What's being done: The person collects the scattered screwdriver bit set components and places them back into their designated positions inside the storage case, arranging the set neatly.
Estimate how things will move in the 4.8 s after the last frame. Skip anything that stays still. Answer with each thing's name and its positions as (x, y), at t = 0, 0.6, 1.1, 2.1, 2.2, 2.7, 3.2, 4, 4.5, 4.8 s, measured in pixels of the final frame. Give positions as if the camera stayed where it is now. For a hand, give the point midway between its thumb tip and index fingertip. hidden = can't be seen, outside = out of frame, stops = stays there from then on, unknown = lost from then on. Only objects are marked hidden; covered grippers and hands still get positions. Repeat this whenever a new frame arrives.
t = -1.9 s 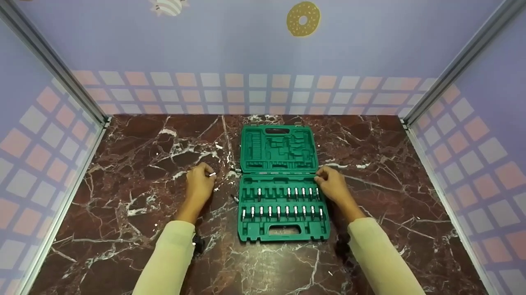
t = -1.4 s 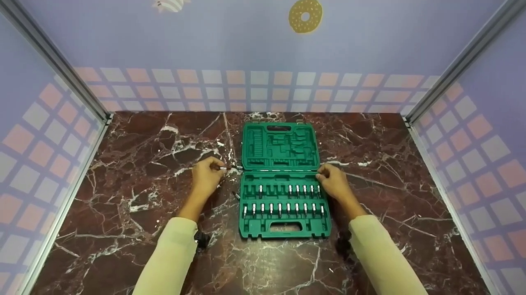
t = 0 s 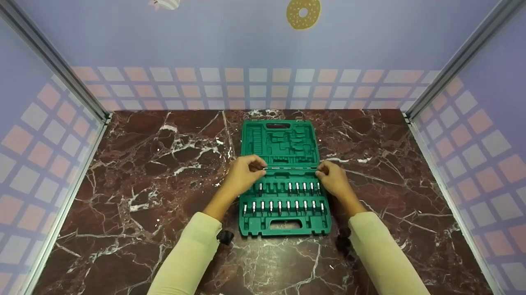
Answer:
silver screwdriver bit socket: (265, 169) (277, 175) (283, 182) (283, 186) stops
left hand: (264, 166) (277, 173) (283, 179) (282, 177) (282, 178) (283, 178) (283, 178) (280, 176) (263, 161) (248, 156)

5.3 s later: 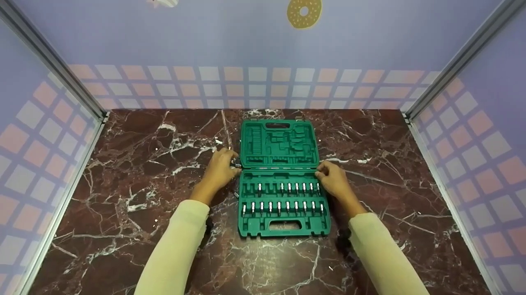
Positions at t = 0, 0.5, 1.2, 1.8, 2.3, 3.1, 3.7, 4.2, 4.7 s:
silver screwdriver bit socket: (236, 166) (237, 165) (236, 164) (236, 163) (239, 158) (258, 168) (269, 179) (274, 183) (275, 186)
left hand: (237, 160) (238, 162) (236, 162) (234, 159) (239, 155) (258, 165) (270, 178) (275, 181) (275, 182)

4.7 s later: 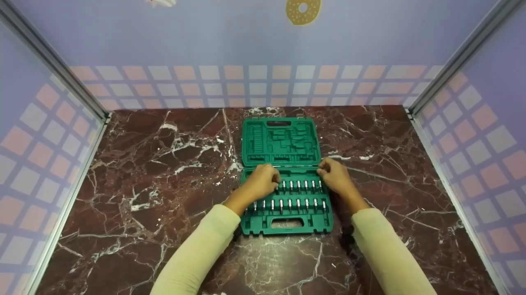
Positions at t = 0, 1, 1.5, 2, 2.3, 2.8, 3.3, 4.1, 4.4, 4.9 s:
left hand: (277, 180) (277, 176) (277, 176) (274, 169) (266, 164) (251, 167) (238, 180) (235, 189) stops

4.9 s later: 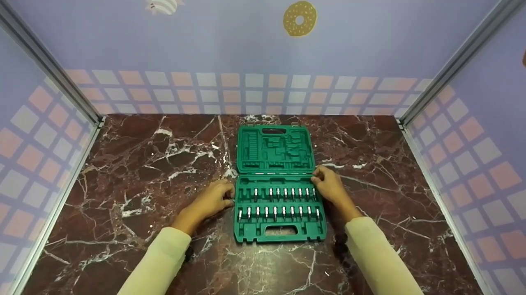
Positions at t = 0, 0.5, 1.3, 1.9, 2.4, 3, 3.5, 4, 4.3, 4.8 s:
silver screwdriver bit socket: (231, 199) (230, 196) (240, 186) (252, 185) (260, 188) (264, 191) stops
left hand: (230, 198) (228, 194) (240, 183) (251, 183) (260, 186) (263, 187) (264, 186) stops

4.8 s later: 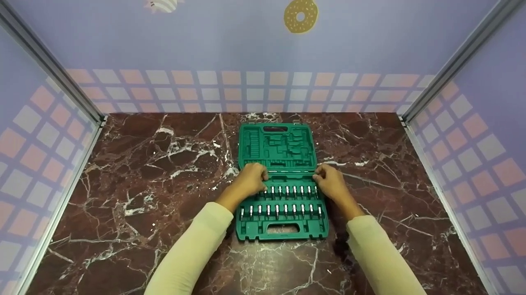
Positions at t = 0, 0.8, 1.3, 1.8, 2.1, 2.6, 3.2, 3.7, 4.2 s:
green plastic tool case: (280, 181) (280, 181) (280, 181) (280, 181) (280, 180) (281, 176) (283, 173) (284, 173) (286, 170)
left hand: (265, 181) (259, 152) (237, 148) (240, 153) (240, 150) (241, 147) (241, 139) (242, 133) (243, 135)
right hand: (312, 171) (309, 152) (311, 148) (309, 148) (311, 146) (314, 144) (319, 140) (323, 132) (326, 135)

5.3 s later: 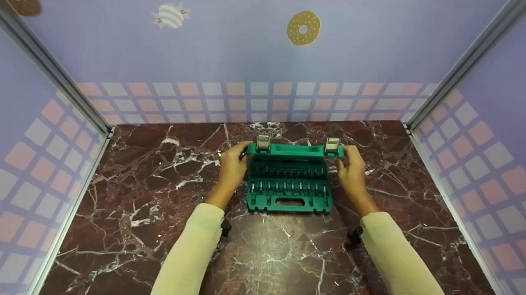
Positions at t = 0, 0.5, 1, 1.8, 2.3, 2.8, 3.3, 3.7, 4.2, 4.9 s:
left hand: (247, 144) (248, 149) (245, 162) (249, 162) (249, 162) (251, 168) (253, 176) (253, 178) stops
right hand: (334, 150) (335, 152) (334, 163) (334, 165) (329, 164) (327, 168) (323, 176) (322, 178) stops

